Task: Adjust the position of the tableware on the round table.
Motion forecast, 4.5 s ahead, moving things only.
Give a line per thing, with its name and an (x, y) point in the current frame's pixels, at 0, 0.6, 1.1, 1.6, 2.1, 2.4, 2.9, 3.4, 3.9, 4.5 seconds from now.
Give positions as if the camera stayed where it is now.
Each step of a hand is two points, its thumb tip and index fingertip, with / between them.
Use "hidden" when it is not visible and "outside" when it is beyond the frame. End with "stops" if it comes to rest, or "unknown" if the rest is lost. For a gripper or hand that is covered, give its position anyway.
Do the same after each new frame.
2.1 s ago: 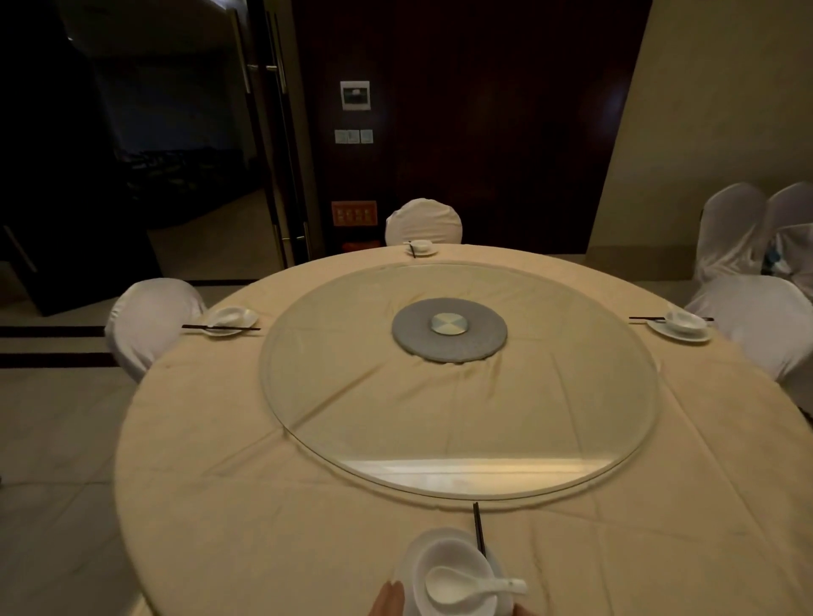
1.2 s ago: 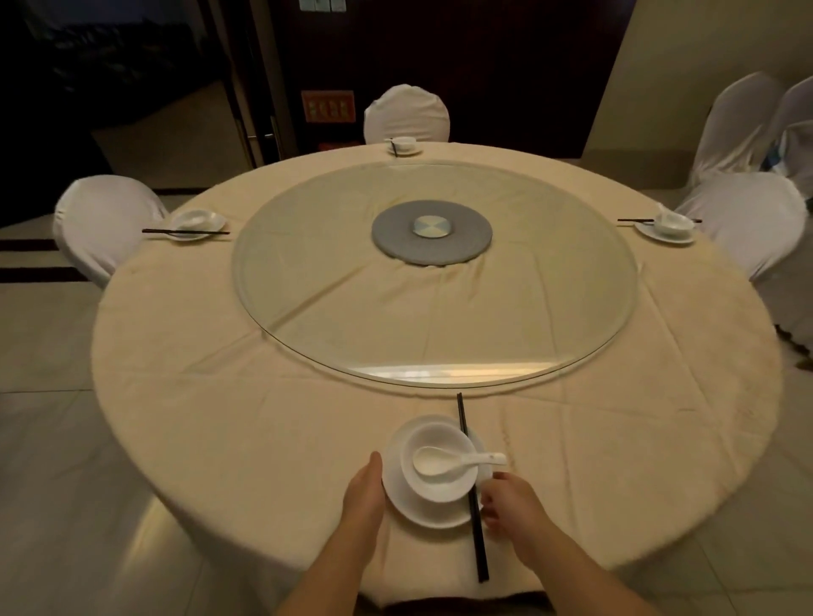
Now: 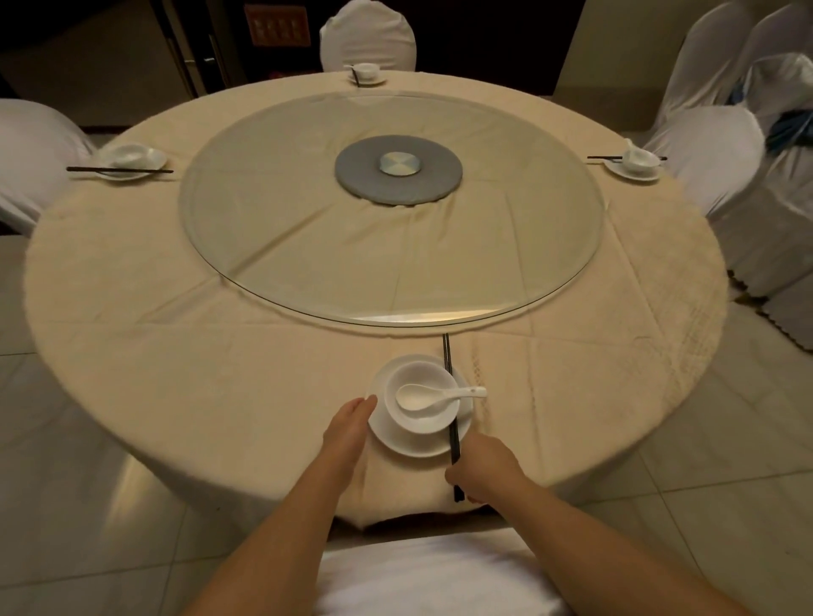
left hand: (369, 397)/(365, 400) (370, 397)/(367, 400) (368, 395)/(366, 400) (370, 398)/(367, 401) (369, 397)/(364, 401) (348, 396)/(334, 396) (136, 362)/(112, 324) outside outside outside
right hand: (459, 472)/(462, 470) (456, 461)/(461, 450) (476, 420)/(484, 437) (486, 386)/(476, 397) (492, 389)/(481, 399) (528, 388)/(510, 399) (325, 319)/(341, 353) outside outside outside

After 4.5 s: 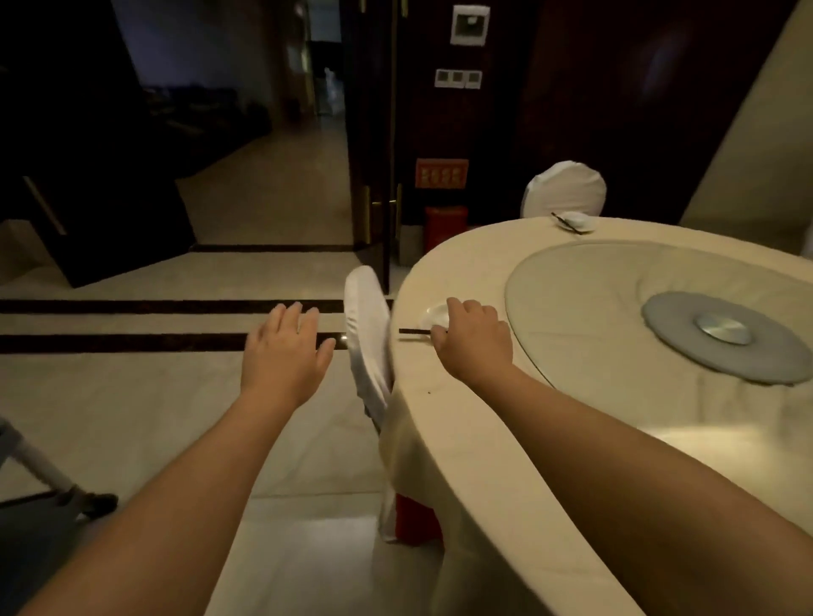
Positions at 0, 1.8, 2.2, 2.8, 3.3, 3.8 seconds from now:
white plate with bowl, spoon and chopsticks: (434, 320) (434, 320) (433, 313) (431, 302) (429, 292) (422, 287)

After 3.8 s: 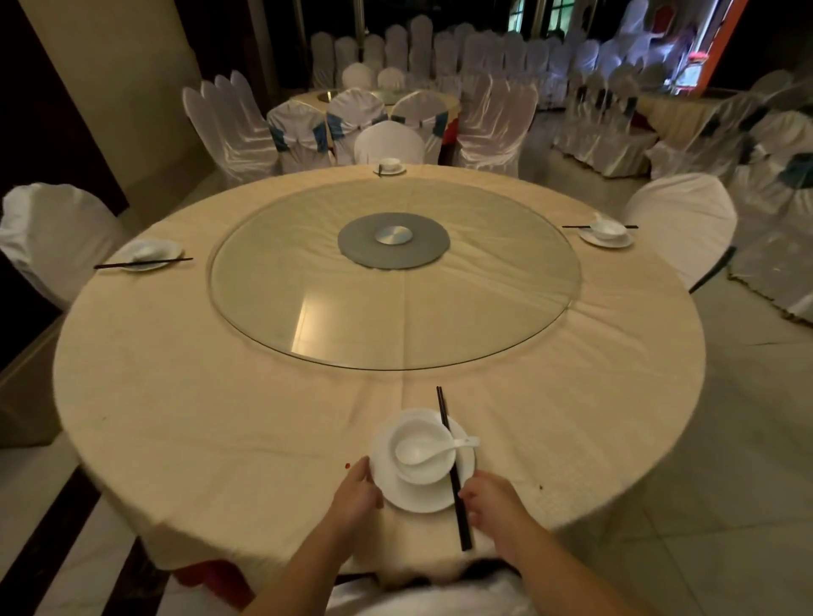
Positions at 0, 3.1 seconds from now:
white plate with bowl, spoon and chopsticks: (423, 460) (415, 476)

